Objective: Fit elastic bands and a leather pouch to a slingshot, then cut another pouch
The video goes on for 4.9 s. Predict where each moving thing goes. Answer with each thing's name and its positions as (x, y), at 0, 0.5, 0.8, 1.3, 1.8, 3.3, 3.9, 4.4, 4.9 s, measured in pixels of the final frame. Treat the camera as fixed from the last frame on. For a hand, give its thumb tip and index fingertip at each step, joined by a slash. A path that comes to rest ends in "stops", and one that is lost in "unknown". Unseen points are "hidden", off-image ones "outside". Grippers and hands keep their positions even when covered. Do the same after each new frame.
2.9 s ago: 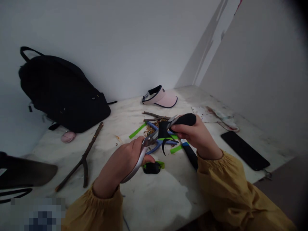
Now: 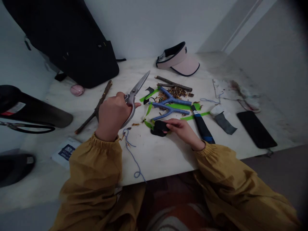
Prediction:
large silver scissors: (131, 96) (130, 94) (128, 95) (130, 95) (130, 95) (153, 100) (167, 98) (168, 101) (170, 106)
black oval leather pouch: (161, 126) (159, 131) (158, 132) (161, 134) (162, 131) (189, 121) (181, 124) (181, 122) (184, 124)
left hand: (140, 103)/(122, 99) (139, 104)/(120, 99) (139, 102)/(119, 97) (140, 103)/(120, 98) (140, 105)/(121, 99) (164, 115)/(158, 106) (178, 117)/(172, 105) (179, 122)/(173, 105) (182, 123)/(174, 104)
right hand: (165, 125)/(161, 123) (163, 127)/(160, 126) (158, 139)/(157, 128) (161, 139)/(161, 132) (162, 136)/(163, 129) (186, 127)/(192, 123) (181, 127)/(185, 115) (184, 124)/(187, 116) (185, 123)/(186, 119)

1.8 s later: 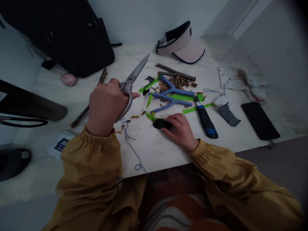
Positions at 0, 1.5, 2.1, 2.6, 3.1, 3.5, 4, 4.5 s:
large silver scissors: (128, 84) (154, 88) (171, 85) (173, 88) (174, 94) (178, 97) (179, 99) (182, 100)
black oval leather pouch: (163, 124) (193, 112) (187, 115) (187, 113) (190, 116) (189, 116) (190, 114) (194, 115)
left hand: (139, 95)/(117, 88) (166, 105)/(159, 96) (183, 107)/(177, 93) (185, 113)/(178, 93) (188, 114)/(180, 92) (190, 117)/(180, 96) (192, 116)/(182, 95) (195, 115)/(186, 95)
right hand: (163, 128)/(164, 121) (191, 119)/(197, 115) (186, 119)/(192, 105) (189, 115)/(195, 106) (190, 114)/(192, 110) (189, 116)/(190, 111) (189, 116)/(194, 113) (192, 118)/(196, 111)

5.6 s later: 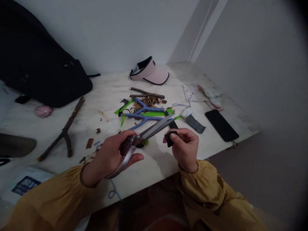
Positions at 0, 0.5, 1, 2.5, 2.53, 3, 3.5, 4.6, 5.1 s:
large silver scissors: (138, 139) (146, 145) (146, 144) (146, 145) (145, 145) (147, 145) (146, 144) (140, 148) (139, 146)
black oval leather pouch: (170, 137) (178, 138) (179, 139) (178, 144) (178, 144) (178, 144) (178, 138) stops
left hand: (141, 154)/(136, 137) (148, 165)/(140, 139) (149, 167)/(139, 135) (149, 165)/(140, 136) (148, 164)/(140, 136) (148, 169)/(139, 138) (150, 172)/(136, 141) (145, 176)/(136, 144) (145, 174)/(136, 143)
right hand: (170, 135)/(174, 134) (177, 139)/(185, 136) (179, 138)/(186, 135) (178, 141)/(184, 138) (178, 141)/(184, 138) (180, 141)/(184, 138) (179, 139)/(182, 138) (181, 137)/(187, 133) (182, 136)/(183, 131)

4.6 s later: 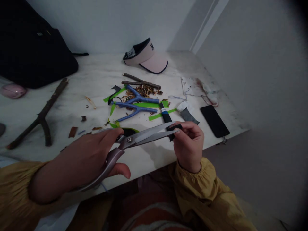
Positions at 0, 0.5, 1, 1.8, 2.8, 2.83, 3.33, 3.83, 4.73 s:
large silver scissors: (128, 141) (126, 138) (133, 140) (134, 140) (137, 139) stops
black oval leather pouch: (173, 132) (173, 130) (173, 132) (171, 132) (170, 133) (170, 133) (169, 134) (168, 135) (166, 135)
left hand: (131, 171)/(124, 135) (131, 169)/(124, 134) (134, 170)/(129, 134) (136, 168)/(126, 139) (138, 164)/(127, 132) (138, 164)/(127, 131) (138, 161)/(128, 136) unknown
right hand: (174, 131)/(181, 127) (175, 129)/(176, 124) (171, 133)/(175, 130) (169, 134)/(174, 131) (170, 134)/(173, 131) (170, 134)/(173, 131) (170, 132)/(173, 129) (170, 132)/(173, 129) (169, 131)/(174, 132)

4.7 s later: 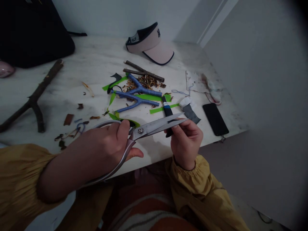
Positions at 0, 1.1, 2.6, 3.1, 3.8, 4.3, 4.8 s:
large silver scissors: (139, 132) (140, 131) (117, 78) (117, 77) (117, 79) (109, 71) (115, 77)
black oval leather pouch: (170, 129) (168, 127) (138, 107) (140, 109) (137, 106) (138, 100) (135, 95)
left hand: (141, 153)/(126, 136) (144, 152)/(129, 144) (129, 100)/(126, 89) (131, 100)/(128, 88) (128, 100)/(127, 89) (125, 94)/(122, 84) (131, 98)/(125, 84)
right hand: (173, 125)/(178, 126) (170, 120)/(173, 120) (133, 103)/(137, 88) (136, 104)/(139, 90) (136, 105)/(141, 92) (139, 103)/(146, 91) (134, 106)/(145, 89)

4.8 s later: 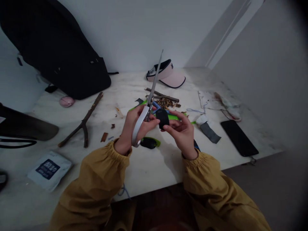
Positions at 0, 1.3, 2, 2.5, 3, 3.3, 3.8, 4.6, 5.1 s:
large silver scissors: (149, 106) (151, 106) (153, 114) (153, 115) (151, 110) (152, 108) (152, 111) (154, 115) (154, 114)
black oval leather pouch: (163, 119) (170, 120) (162, 135) (158, 137) (163, 129) (162, 130) (165, 129) (166, 127) (167, 134)
left hand: (160, 121)/(155, 110) (164, 126)/(159, 113) (160, 134)/(161, 120) (161, 132)/(160, 121) (162, 129)/(159, 115) (162, 127)/(160, 116) (166, 127)/(159, 112) (167, 129)/(160, 114) (168, 130)/(162, 115)
right hand: (163, 127)/(170, 113) (169, 131)/(163, 129) (160, 142)/(162, 135) (160, 138)/(163, 134) (165, 132)/(170, 123) (164, 133)/(165, 127) (167, 128)/(169, 124) (165, 129)/(168, 125) (167, 132)/(170, 127)

